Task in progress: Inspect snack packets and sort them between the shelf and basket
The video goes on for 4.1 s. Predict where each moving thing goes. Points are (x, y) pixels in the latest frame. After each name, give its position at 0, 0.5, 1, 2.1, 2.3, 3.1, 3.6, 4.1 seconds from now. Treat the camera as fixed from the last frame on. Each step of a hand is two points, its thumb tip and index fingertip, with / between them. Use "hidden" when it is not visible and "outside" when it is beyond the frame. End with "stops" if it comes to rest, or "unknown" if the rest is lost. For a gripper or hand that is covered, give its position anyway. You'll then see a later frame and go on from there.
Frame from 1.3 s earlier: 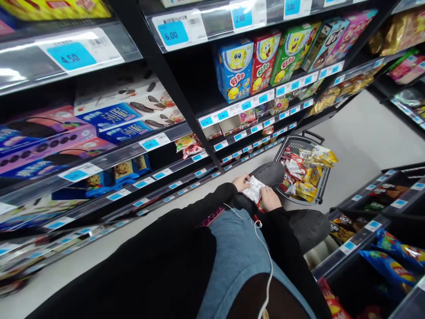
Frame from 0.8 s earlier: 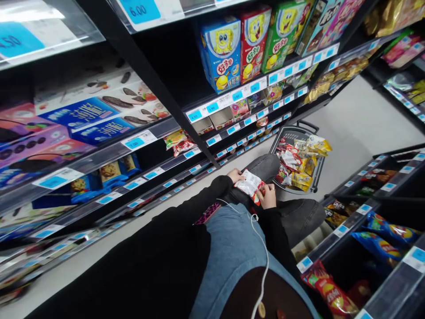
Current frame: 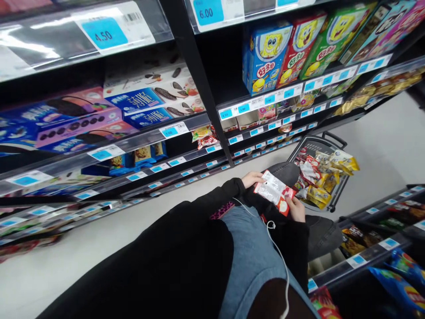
red and white fruit gummy packet: (275, 191) (304, 199) (302, 190) (305, 207) (301, 207) (296, 202) (299, 206) (301, 203)
left hand: (265, 181)/(267, 183) (278, 186)/(279, 190) (281, 185)/(278, 170) (289, 200)/(291, 183) (288, 203)/(292, 191) (284, 197)/(289, 193) (292, 203)/(293, 193) (296, 196)/(288, 179)
right hand: (284, 196)/(282, 195) (321, 208)/(323, 208) (322, 211)/(322, 205) (330, 225)/(331, 210) (309, 219)/(314, 206) (304, 211)/(299, 205) (303, 214)/(298, 208) (318, 217)/(325, 204)

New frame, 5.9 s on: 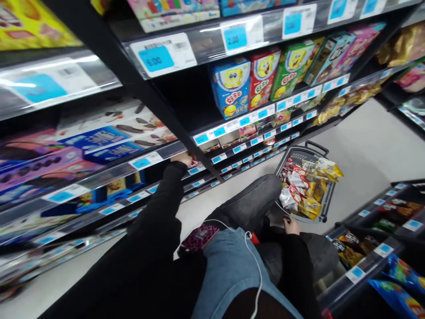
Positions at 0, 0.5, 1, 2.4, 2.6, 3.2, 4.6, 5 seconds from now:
orange and white gummy packet: hidden hidden (204, 196) (278, 227) (280, 231) (279, 255) (288, 240) (288, 244)
right hand: (285, 218)/(282, 219) (282, 220)/(278, 224) (278, 216)/(274, 214) (297, 234)/(291, 236) (300, 238)/(298, 243) (306, 261)/(301, 262) (310, 257)/(336, 245) (303, 266)/(306, 252)

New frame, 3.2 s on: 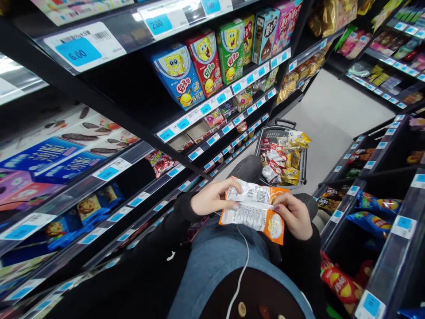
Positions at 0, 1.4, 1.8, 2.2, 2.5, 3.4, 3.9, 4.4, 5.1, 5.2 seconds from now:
orange and white gummy packet: (254, 209) (262, 198) (262, 200) (262, 200) (262, 198) (284, 178) (276, 173) (276, 173) hidden hidden
red cola candy packet: hidden hidden hidden hidden hidden hidden hidden (148, 167) (248, 183) (255, 188)
left hand: (240, 206)/(239, 195) (244, 185)/(249, 176) (253, 205)/(256, 181) (254, 202)/(252, 198) (251, 200)/(251, 198) (171, 159)/(170, 154) (175, 163)/(165, 158) (137, 165)/(143, 165) (241, 193)/(226, 161) (246, 194)/(229, 159)
right hand: (273, 204)/(272, 208) (279, 202)/(295, 186) (274, 211)/(277, 201) (273, 207)/(272, 206) (278, 206)/(274, 207) (287, 177)/(287, 176) (276, 175)/(275, 175) (274, 187)/(274, 187) (264, 192)/(272, 174) (271, 193)/(280, 174)

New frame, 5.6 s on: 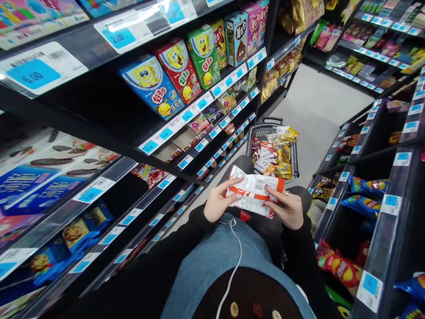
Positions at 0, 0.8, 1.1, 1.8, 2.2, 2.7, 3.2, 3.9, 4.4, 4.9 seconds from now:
red cola candy packet: (255, 192) (255, 197) (257, 202) (253, 207) (258, 201) (264, 205) (260, 195) (263, 201) (263, 201) (260, 196)
left hand: (241, 196)/(241, 180) (242, 190)/(237, 194) (244, 195)/(235, 183) (246, 194)/(234, 199) (245, 195)/(239, 175) (238, 205)/(236, 200) (224, 188)/(235, 180) (236, 194)/(233, 189) (244, 199)/(246, 175) (250, 200)/(244, 193)
right hand: (264, 203)/(264, 188) (272, 195)/(272, 202) (274, 198)/(284, 193) (270, 207)/(274, 203) (274, 202)/(274, 194) (286, 211)/(285, 212) (297, 223)/(291, 209) (291, 217)/(295, 218) (289, 210)/(284, 213) (270, 209)/(273, 201)

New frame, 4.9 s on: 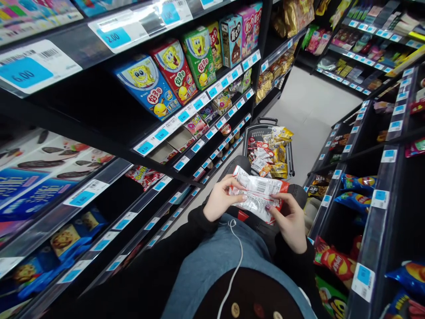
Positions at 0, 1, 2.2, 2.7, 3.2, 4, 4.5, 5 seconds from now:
red cola candy packet: (258, 193) (255, 194) hidden (274, 167) stops
second red cola candy packet: hidden hidden hidden hidden (144, 177) (198, 194) (240, 190) (242, 188)
left hand: (249, 198)/(243, 192) (243, 195)/(250, 194) (158, 183)/(148, 175) (154, 176)/(151, 172) (151, 177)/(148, 173) (178, 189)/(182, 189) (225, 196)/(227, 182) (228, 189)/(231, 186)

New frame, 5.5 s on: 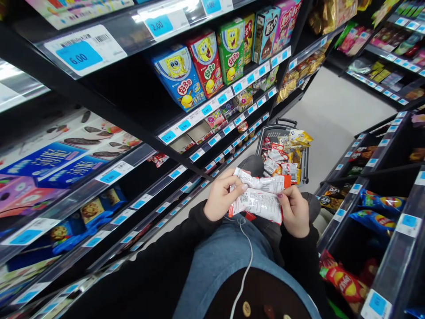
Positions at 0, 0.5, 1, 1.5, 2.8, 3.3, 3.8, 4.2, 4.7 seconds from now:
second red cola candy packet: (259, 195) (261, 208) (261, 199) (263, 205) (269, 198) (269, 198) (268, 191) (267, 195) (264, 196)
left hand: (249, 186)/(243, 196) (247, 193)/(241, 173) (255, 198)/(253, 191) (246, 191)/(252, 196) (249, 195)/(245, 200) (250, 195)/(245, 202) (251, 188)/(245, 171) (256, 197)/(258, 188) (248, 194)/(255, 191)
right hand: (279, 194)/(281, 201) (284, 205)/(289, 200) (271, 200)/(279, 180) (281, 201)/(281, 192) (291, 207)/(290, 211) (293, 207)/(290, 212) (288, 198)/(295, 186) (285, 199)/(285, 194) (282, 204)/(281, 201)

